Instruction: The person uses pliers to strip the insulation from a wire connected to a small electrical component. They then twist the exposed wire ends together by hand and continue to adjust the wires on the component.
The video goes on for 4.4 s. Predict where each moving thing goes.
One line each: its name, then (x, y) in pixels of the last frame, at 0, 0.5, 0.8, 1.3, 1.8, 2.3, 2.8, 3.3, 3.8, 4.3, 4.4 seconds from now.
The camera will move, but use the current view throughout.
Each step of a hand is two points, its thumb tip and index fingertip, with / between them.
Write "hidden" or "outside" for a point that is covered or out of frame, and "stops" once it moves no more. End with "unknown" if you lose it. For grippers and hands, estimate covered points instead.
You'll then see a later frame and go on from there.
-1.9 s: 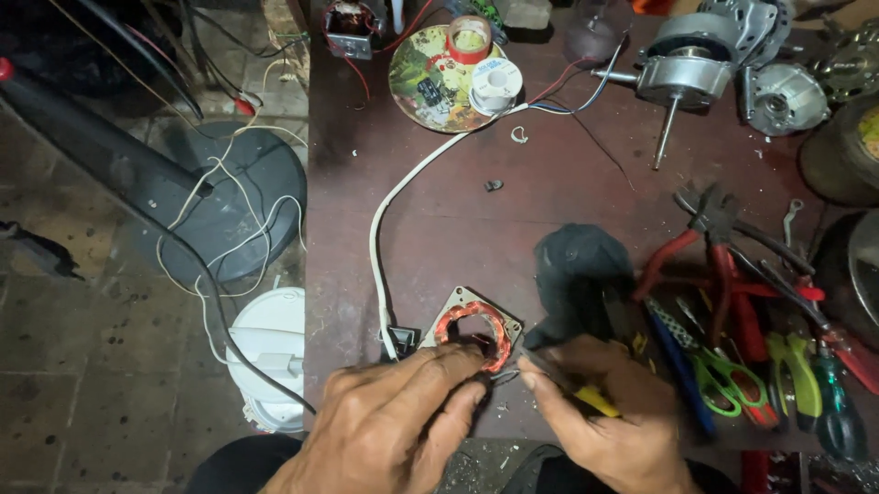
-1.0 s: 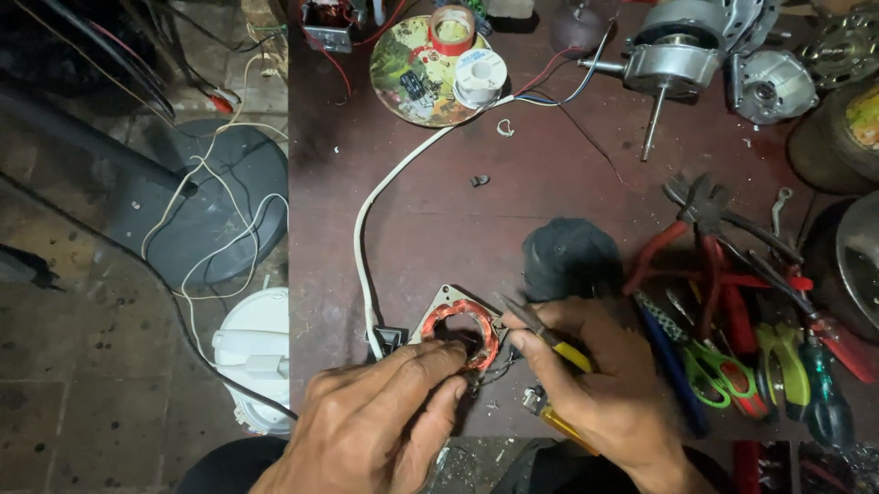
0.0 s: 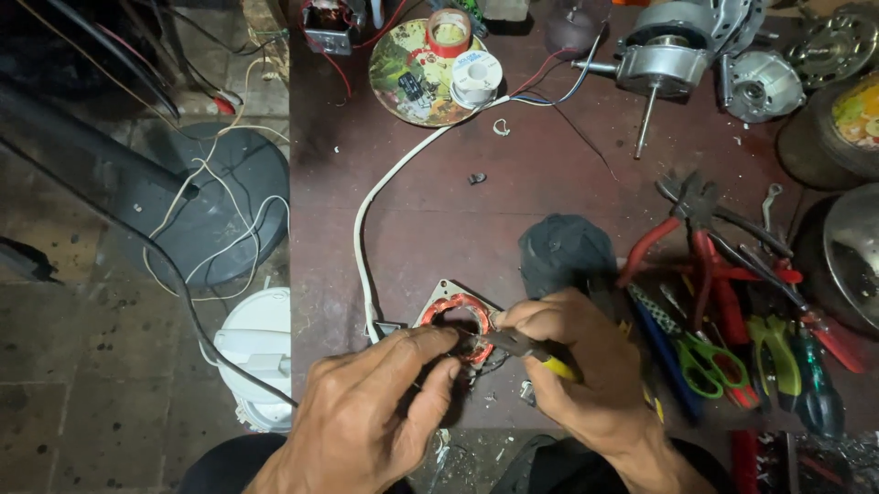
yellow-handled needle-nose pliers: (549, 361) (549, 349) (543, 359) (541, 337) (580, 308) (574, 303) (560, 310) (549, 307) stops
small motor stator with copper windings: (457, 328) (466, 331) (465, 332) (467, 332) (457, 328) (459, 330) (463, 337) (467, 343) stops
left hand: (453, 366)/(458, 337) (439, 356)/(440, 329) (433, 353)/(438, 327) (438, 353)/(443, 329) (457, 375)/(425, 306) (486, 381)/(414, 285) (478, 383)/(414, 310) (486, 386)/(424, 319) (488, 387)/(429, 321) stops
right hand: (530, 352)/(526, 334) (518, 336)/(498, 328) (531, 357)/(490, 322) (499, 322)/(509, 313) (561, 312)/(572, 295) (560, 305)/(585, 286) (543, 317)/(570, 300) (546, 345)/(537, 321) (529, 348)/(528, 327) (533, 341)/(522, 344) (534, 341)/(523, 345)

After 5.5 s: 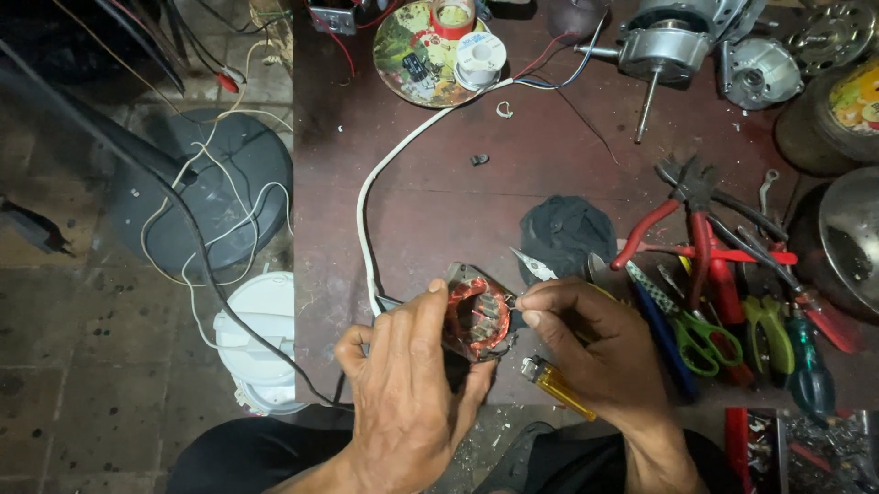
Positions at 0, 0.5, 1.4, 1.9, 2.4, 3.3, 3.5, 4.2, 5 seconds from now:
left hand: (490, 356)/(438, 287) (492, 356)/(440, 287) (494, 356)/(441, 284) (494, 355)/(437, 285) (494, 355)/(438, 285) (497, 357)/(433, 285) (499, 357)/(435, 282) (498, 353)/(437, 283) (491, 351)/(425, 273)
right hand: (534, 313)/(525, 317) (531, 306)/(522, 298) (519, 317)/(556, 285) (527, 315)/(559, 285) (531, 323)/(561, 284) (536, 348)/(553, 307) (520, 350)/(541, 306) (527, 345)/(556, 313) (519, 329)/(535, 315)

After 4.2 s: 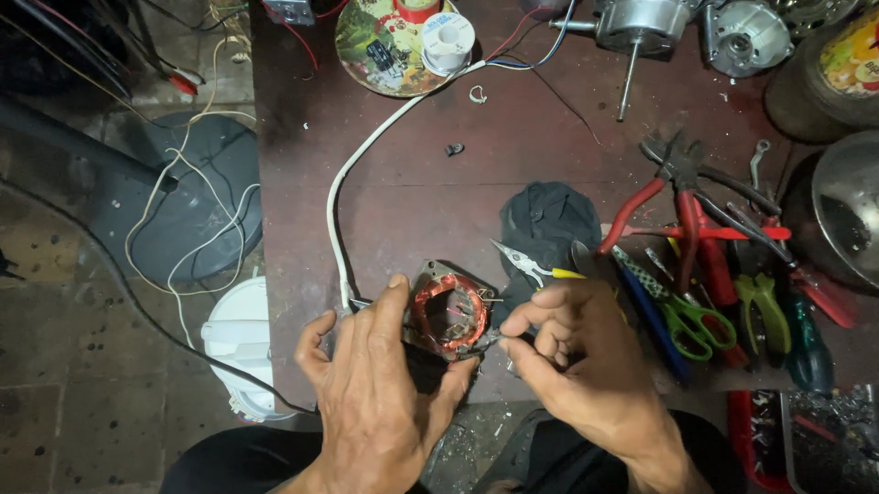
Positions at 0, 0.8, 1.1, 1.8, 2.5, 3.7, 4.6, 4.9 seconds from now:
small motor stator with copper windings: (450, 312) (438, 309) (434, 308) stops
left hand: (473, 355)/(403, 286) (465, 354)/(390, 277) (463, 353)/(395, 272) (432, 336)/(432, 315) (438, 331)/(440, 323) (447, 332)/(445, 325) (457, 339)/(449, 323) (453, 342)/(451, 341)
right hand: (509, 342)/(536, 308) (499, 327)/(514, 311) (487, 323)/(495, 318) (488, 312)/(481, 308) (478, 318)/(490, 310) (477, 327)/(511, 304) (479, 327)/(522, 314) (479, 327)/(520, 320)

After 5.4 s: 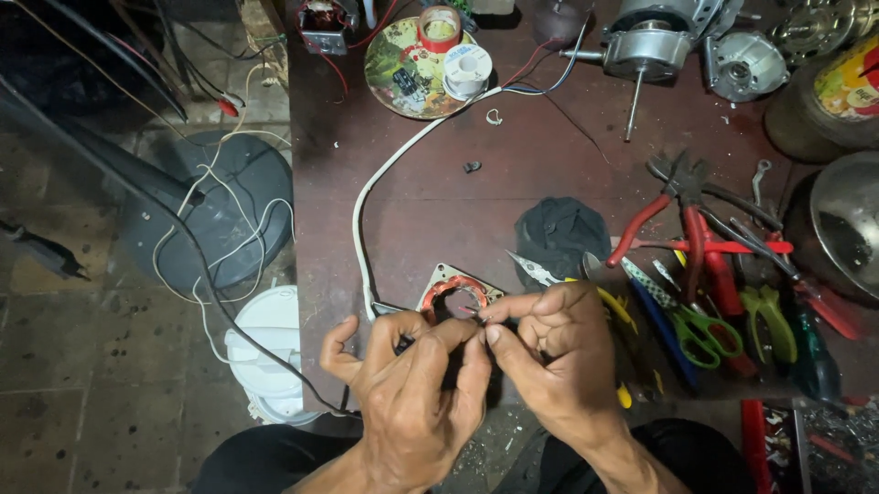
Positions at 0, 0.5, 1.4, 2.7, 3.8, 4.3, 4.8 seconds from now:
left hand: (477, 332)/(472, 345) (478, 328)/(474, 329) (481, 331)/(474, 335) (477, 332)/(459, 345) (474, 337)/(469, 357) (471, 336)/(463, 364) (475, 334)/(454, 361)
right hand: (495, 326)/(537, 315) (497, 325)/(532, 325) (499, 324)/(536, 322) (501, 327)/(547, 324) (511, 317)/(521, 323) (499, 320)/(522, 369) (499, 319)/(525, 378)

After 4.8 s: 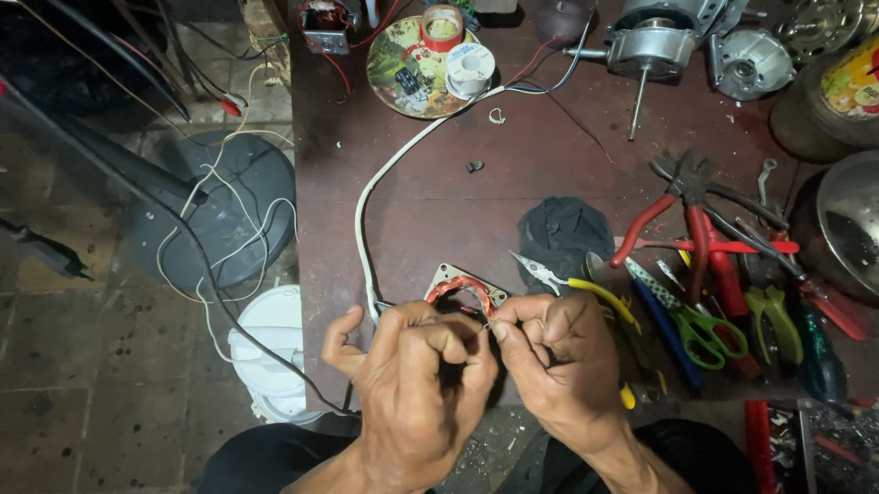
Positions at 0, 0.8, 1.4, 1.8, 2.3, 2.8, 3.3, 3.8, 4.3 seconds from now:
left hand: (478, 334)/(457, 362) (483, 332)/(456, 355) (477, 340)/(457, 369) (476, 340)/(459, 379) (468, 319)/(432, 325) (417, 285)/(395, 287) (423, 262)/(410, 266) (464, 314)/(463, 305) (489, 326)/(477, 325)
right hand: (501, 320)/(528, 379) (503, 327)/(548, 321) (503, 326)/(558, 328) (504, 323)/(557, 357) (509, 317)/(518, 325) (529, 315)/(552, 311) (515, 327)/(512, 307) (511, 334)/(531, 291) (510, 319)/(538, 295)

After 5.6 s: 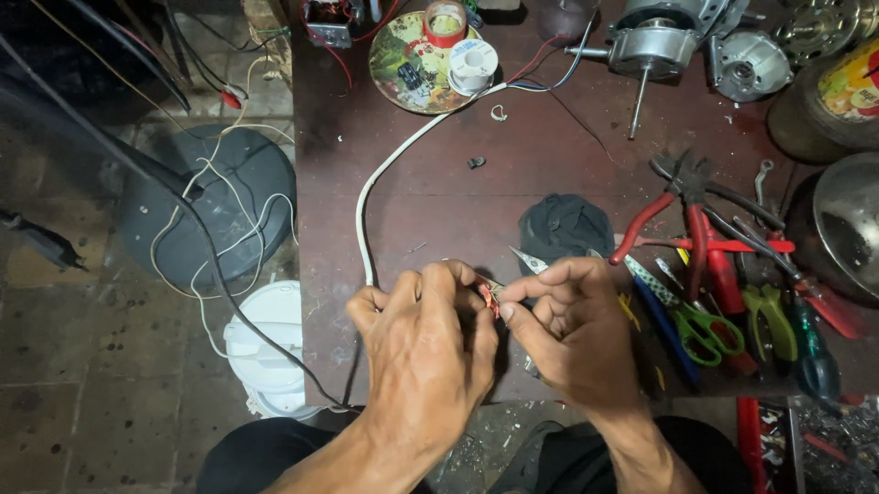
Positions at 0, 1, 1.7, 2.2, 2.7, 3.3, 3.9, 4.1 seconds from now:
left hand: (486, 306)/(472, 286) (484, 317)/(473, 271) (482, 310)/(478, 269) (479, 307)/(479, 270) (483, 300)/(468, 264) (483, 301)/(458, 261) (482, 308)/(451, 254) (481, 307)/(450, 252)
right hand: (511, 307)/(542, 291) (518, 304)/(531, 315) (524, 301)/(539, 332) (524, 302)/(525, 321) (518, 302)/(527, 319) (517, 314)/(546, 309) (516, 317)/(506, 319) (518, 322)/(545, 329)

